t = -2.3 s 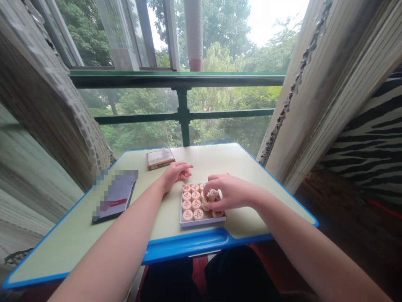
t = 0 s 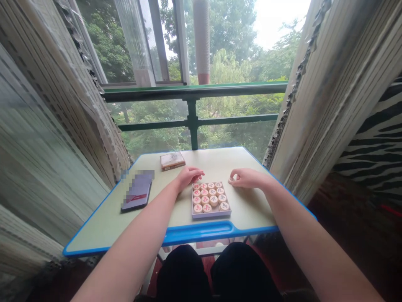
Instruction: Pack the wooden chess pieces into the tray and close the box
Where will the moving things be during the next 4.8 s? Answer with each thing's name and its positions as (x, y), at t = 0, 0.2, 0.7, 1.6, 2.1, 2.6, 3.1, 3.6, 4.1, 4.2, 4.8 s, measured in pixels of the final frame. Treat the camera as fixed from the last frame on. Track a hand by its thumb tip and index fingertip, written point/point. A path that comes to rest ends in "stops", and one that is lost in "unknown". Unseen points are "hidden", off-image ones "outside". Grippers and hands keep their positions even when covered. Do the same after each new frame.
round wooden chess piece: (233, 180) (231, 181) (232, 180) (232, 182) (232, 183) (231, 184) (218, 197) (218, 197) (218, 198) (218, 197) (216, 200)
right hand: (232, 185)/(231, 180) (232, 184)/(230, 181) (231, 185)/(229, 182) (231, 185)/(229, 183) (230, 185)/(230, 183) (228, 185)/(231, 184) (218, 208)/(215, 200) (217, 210)/(216, 203) (218, 211)/(216, 205) (217, 211)/(216, 205) (217, 208)/(213, 206)

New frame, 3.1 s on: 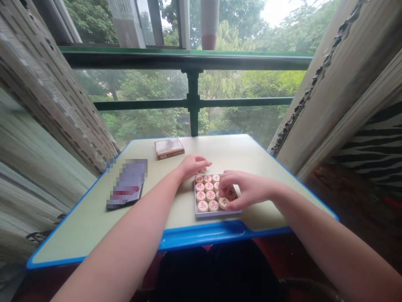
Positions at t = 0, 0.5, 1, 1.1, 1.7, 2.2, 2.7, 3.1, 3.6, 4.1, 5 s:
round wooden chess piece: (229, 194) (228, 194) (228, 194) (227, 193) (226, 197) (223, 198) (221, 197) stops
right hand: (229, 207)/(225, 198) (228, 210)/(225, 201) (229, 211)/(226, 203) (229, 211)/(226, 203) (228, 207)/(223, 205) (225, 207)/(220, 210) (223, 207)/(220, 211) (225, 206)/(230, 211) (224, 204)/(223, 208) (225, 205)/(222, 213) (228, 189)/(222, 191)

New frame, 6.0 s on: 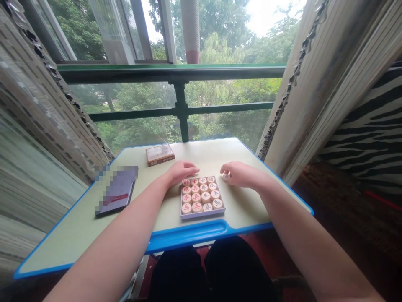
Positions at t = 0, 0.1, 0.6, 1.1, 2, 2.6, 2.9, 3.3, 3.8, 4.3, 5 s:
left hand: (200, 170)/(199, 173) (200, 170)/(198, 173) (200, 171)/(200, 173) (205, 172)/(208, 171) (203, 201)/(205, 188) (206, 207)/(210, 202) (209, 210)/(212, 204) (209, 209)/(210, 201) (207, 209)/(210, 202) (208, 209)/(211, 201) (210, 212)/(212, 209)
right hand: (229, 176)/(223, 173) (228, 178)/(221, 172) (224, 182)/(221, 176) (222, 181)/(218, 179) (218, 206)/(220, 206) (218, 204)/(215, 202) (216, 203)/(214, 201) (215, 204)/(214, 202) (214, 206)/(211, 201) (216, 204)/(211, 202) (212, 208)/(210, 208)

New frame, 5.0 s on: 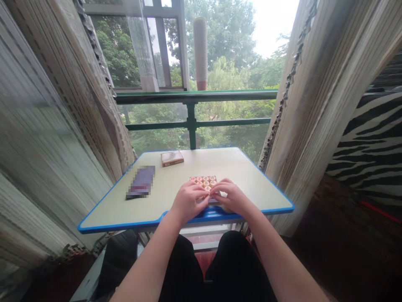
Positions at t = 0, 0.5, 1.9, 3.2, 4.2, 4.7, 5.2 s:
left hand: (210, 197)/(212, 197) (209, 197)/(211, 197) (193, 206)/(189, 175) (200, 204)/(194, 177) (209, 211)/(206, 188) stops
right hand: (212, 195)/(210, 196) (214, 195)/(210, 198) (220, 203)/(214, 173) (221, 200)/(213, 177) (213, 198)/(210, 191) stops

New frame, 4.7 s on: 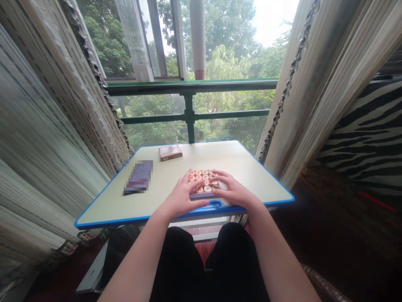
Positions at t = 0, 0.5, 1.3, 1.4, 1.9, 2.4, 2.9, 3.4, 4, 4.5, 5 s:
right hand: (213, 191)/(209, 183) (213, 191)/(210, 184) (214, 190)/(212, 189) (214, 190)/(212, 189) (214, 190)/(212, 186) (215, 187)/(212, 183) (216, 186)/(213, 176) (219, 180)/(215, 175) (221, 174)/(215, 173) (219, 187)/(218, 188) (218, 187)/(219, 188)

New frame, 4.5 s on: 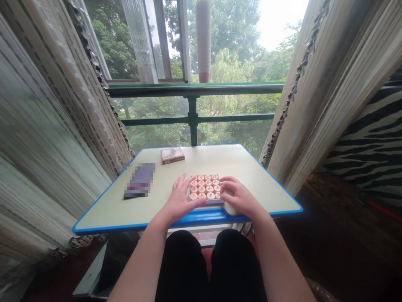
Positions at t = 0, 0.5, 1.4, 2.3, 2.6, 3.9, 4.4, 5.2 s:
right hand: (222, 194)/(222, 195) (221, 194)/(222, 195) (221, 193)/(222, 194) (223, 193)/(221, 189) (223, 192)/(219, 180) (219, 200)/(217, 176) (219, 201)/(218, 174) (219, 200)/(219, 172)

